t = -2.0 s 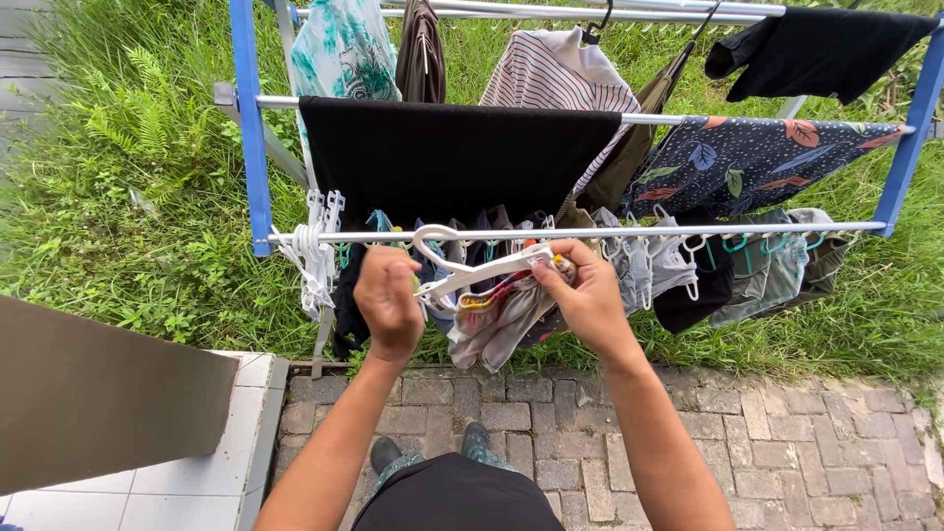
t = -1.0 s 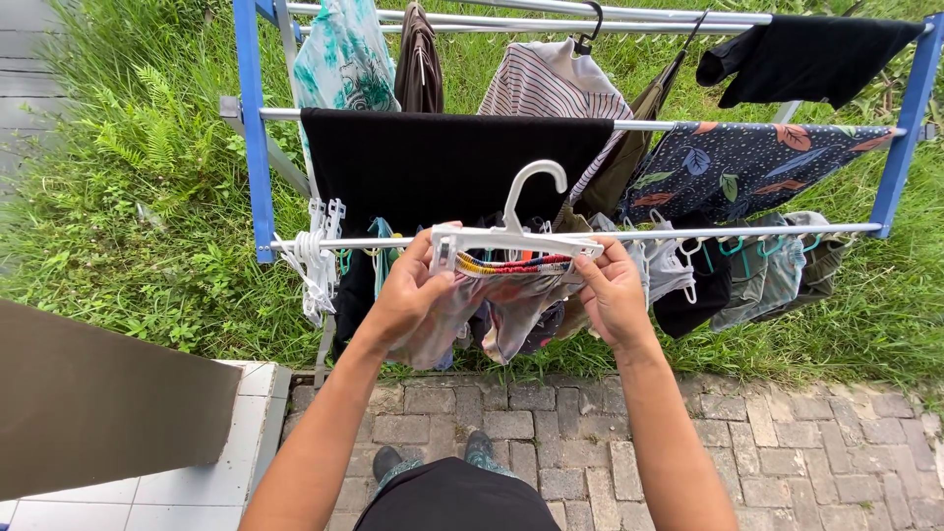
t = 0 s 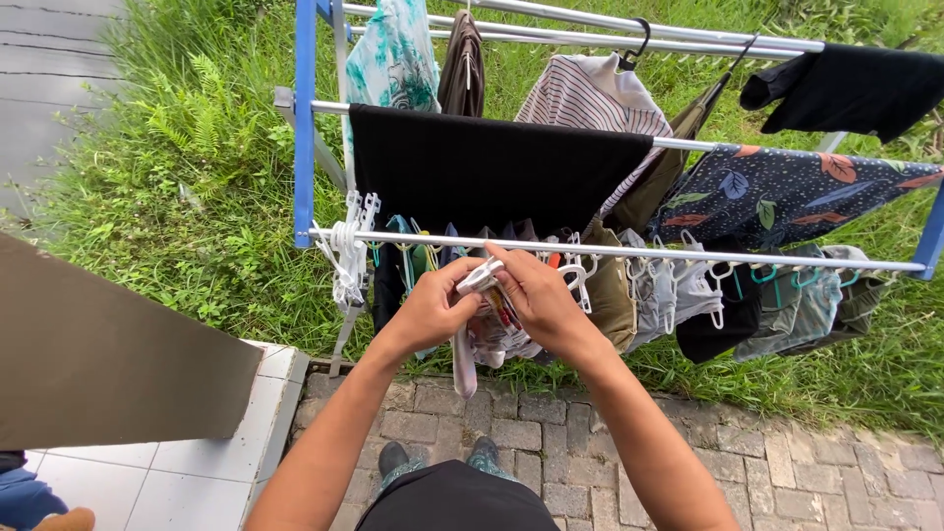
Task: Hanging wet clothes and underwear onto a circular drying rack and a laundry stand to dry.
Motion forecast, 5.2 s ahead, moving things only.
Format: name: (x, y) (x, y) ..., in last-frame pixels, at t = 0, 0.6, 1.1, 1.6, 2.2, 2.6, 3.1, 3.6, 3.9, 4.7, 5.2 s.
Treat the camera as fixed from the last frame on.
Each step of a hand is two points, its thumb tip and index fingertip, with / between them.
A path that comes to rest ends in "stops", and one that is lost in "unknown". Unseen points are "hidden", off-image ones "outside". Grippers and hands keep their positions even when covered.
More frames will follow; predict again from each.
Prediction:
white plastic clip hanger: (481, 274) (487, 273) (481, 283) (501, 284) (549, 238) (511, 168) (442, 35) (449, 57) (439, 85) (428, 102) (455, 77)
multicolored patterned garment: (490, 333) (479, 328) (478, 336) (488, 328) (524, 294) (502, 250) (497, 93) (481, 96) (459, 123) (430, 134) (445, 107)
left hand: (478, 297)/(494, 268) (455, 282)/(452, 272) (470, 285)/(467, 273) (476, 296)/(474, 277) (469, 260)/(473, 233) (432, 211)/(431, 190) (391, 88)/(380, 71) (417, 92)/(411, 82) (417, 114)/(412, 109) (422, 129)/(406, 122) (432, 115)/(413, 93)
right hand: (497, 274)/(490, 244) (505, 272)/(509, 266) (489, 284)/(494, 276) (521, 287)/(560, 251) (462, 358)/(474, 304) (483, 301)/(484, 281) (531, 124)/(537, 109) (502, 112)/(499, 105) (476, 134)/(471, 125) (440, 143)/(443, 129) (446, 115)/(446, 100)

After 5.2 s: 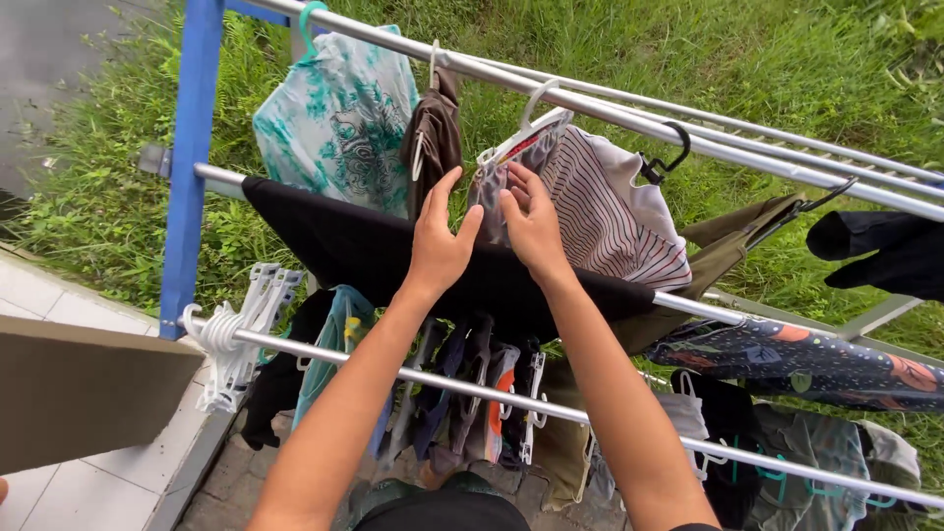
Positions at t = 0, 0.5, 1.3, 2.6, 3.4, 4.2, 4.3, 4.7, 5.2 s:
left hand: (478, 208)/(456, 168) (364, 375)/(342, 315) outside outside outside outside outside outside unknown
right hand: (502, 192)/(508, 164) (403, 336)/(405, 290) outside outside outside outside outside outside unknown

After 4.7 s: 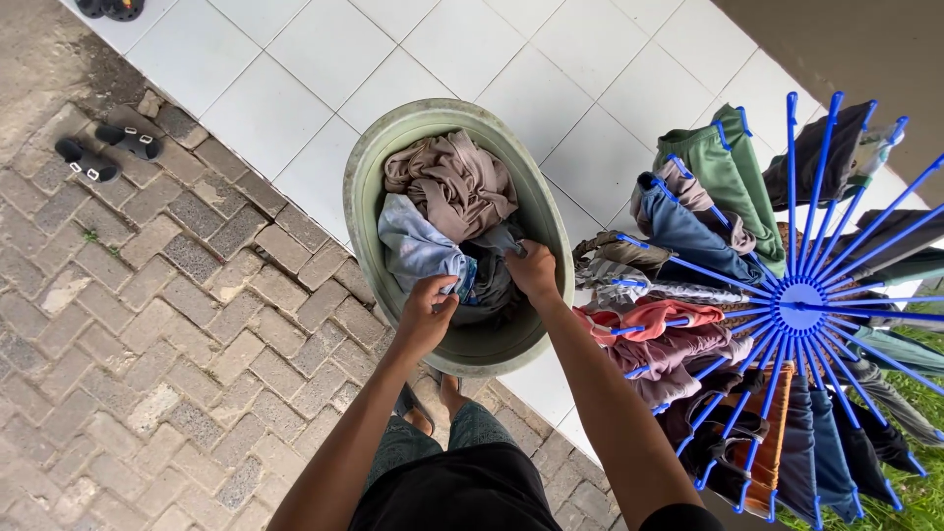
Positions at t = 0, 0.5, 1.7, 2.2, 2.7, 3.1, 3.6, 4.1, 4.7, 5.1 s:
light blue-gray underwear: (499, 242) (551, 306) (656, 460) (709, 512) (751, 523) (798, 520) (702, 474) (646, 412) (627, 392) (662, 410)
blue circular drying rack: (799, 305) (799, 305) (799, 305) (799, 305) (799, 305) (799, 305) (799, 305) (778, 307) (777, 310) (771, 305)
left hand: (457, 296)/(454, 277) (532, 311)/(527, 269) (610, 424)/(607, 418) (674, 457)/(676, 399) (735, 498)/(723, 413) (721, 476)/(723, 406) (698, 459)/(704, 455) (654, 397)/(663, 397) (633, 372)/(639, 372) (665, 391)/(673, 390)
right hand: (505, 250)/(515, 250) (564, 309)/(558, 298) (719, 467)/(689, 437) outside/(755, 517) outside/(772, 519) outside/(892, 519) (726, 475)/(717, 450) (655, 403)/(672, 394) (647, 421)/(663, 415) (666, 437)/(677, 431)

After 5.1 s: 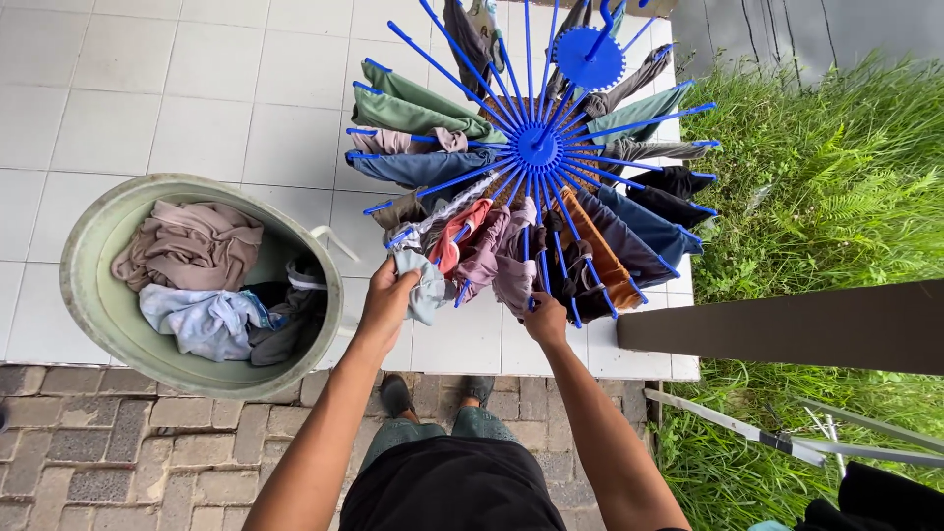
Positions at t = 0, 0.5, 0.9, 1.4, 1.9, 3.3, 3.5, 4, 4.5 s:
light blue-gray underwear: (423, 286) (447, 296) (430, 314) (389, 282) (378, 243) (465, 306) (476, 309) (524, 311) (533, 314)
left hand: (418, 270)/(423, 265) (441, 279)/(452, 268) (409, 286)/(426, 274) (385, 258)/(389, 253) (375, 227)/(359, 213) (463, 303)/(458, 288) (492, 315)/(485, 299) (542, 312)/(525, 290) (541, 321)/(523, 292)
right hand: (524, 302)/(532, 292) (572, 304)/(573, 289) (588, 308)/(592, 291) (524, 300)/(536, 283) (531, 308)/(547, 287) (630, 290)/(627, 277) (634, 281)/(638, 271) (583, 294)/(591, 279) (560, 298)/(556, 291)

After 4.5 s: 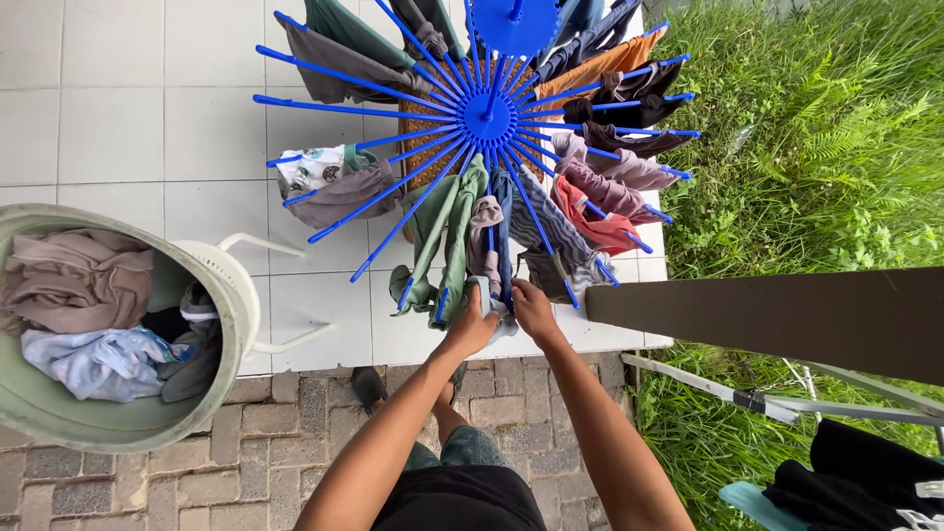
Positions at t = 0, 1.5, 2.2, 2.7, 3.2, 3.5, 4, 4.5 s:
light blue-gray underwear: (488, 305) (249, 363) (273, 308) (253, 341) (240, 333) (287, 311) (366, 265) (381, 250)
left hand: (497, 313)/(476, 282) (216, 366)/(241, 296) (136, 328)/(120, 261) (104, 329)/(125, 228) (119, 314)/(105, 251) (211, 322)/(174, 276) (320, 293)/(299, 275) (347, 273)/(349, 253)
right hand: (515, 286)/(512, 278) (372, 314)/(378, 274) (404, 285)/(377, 240) (363, 278)/(307, 327) (343, 350)/(339, 338) (362, 284)/(360, 284) (412, 205)/(416, 202) (396, 238)/(398, 235)

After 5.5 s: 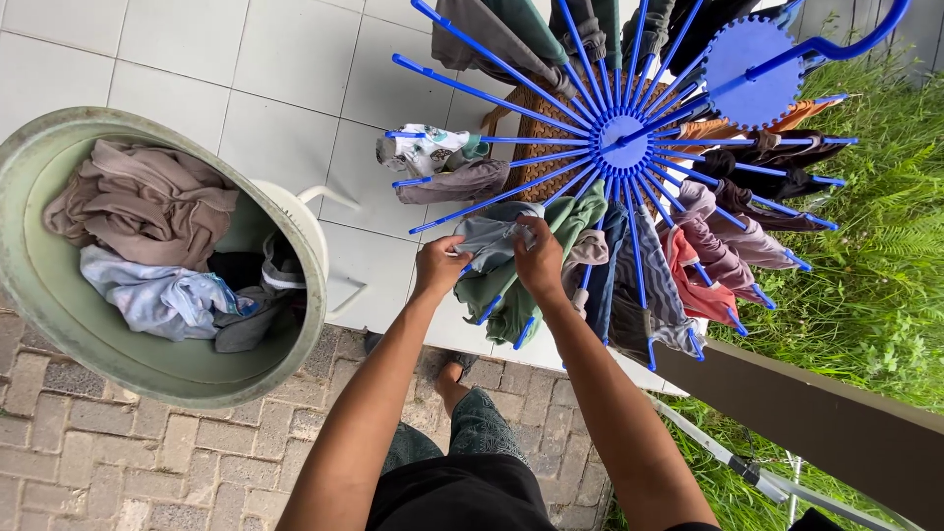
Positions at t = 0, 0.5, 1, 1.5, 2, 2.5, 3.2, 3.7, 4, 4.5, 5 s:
light blue-gray underwear: (493, 236) (491, 234) (484, 240) (491, 264) stops
dark gray underwear: (254, 319) (254, 319) (254, 319) (254, 319) (254, 319) (277, 311) (177, 373) (28, 441) (369, 255) (529, 260) (549, 271)
left hand: (471, 254)/(462, 237) (465, 260)/(453, 239) (448, 263)/(434, 240) (411, 301)/(395, 264) (235, 353)/(217, 330) (221, 354)/(211, 329) (237, 365)/(196, 313) (287, 375)/(272, 316) (350, 330)/(359, 318) (350, 302)/(343, 280) (314, 292)/(299, 303)
right hand: (519, 236)/(524, 220) (473, 270)/(483, 265) (457, 297)/(464, 295) (416, 310)/(418, 281) (297, 353)/(276, 332) (284, 315)/(261, 283) (112, 364)/(60, 351) outside (266, 459)/(222, 316) (663, 346)/(716, 264) (723, 267)/(753, 215)

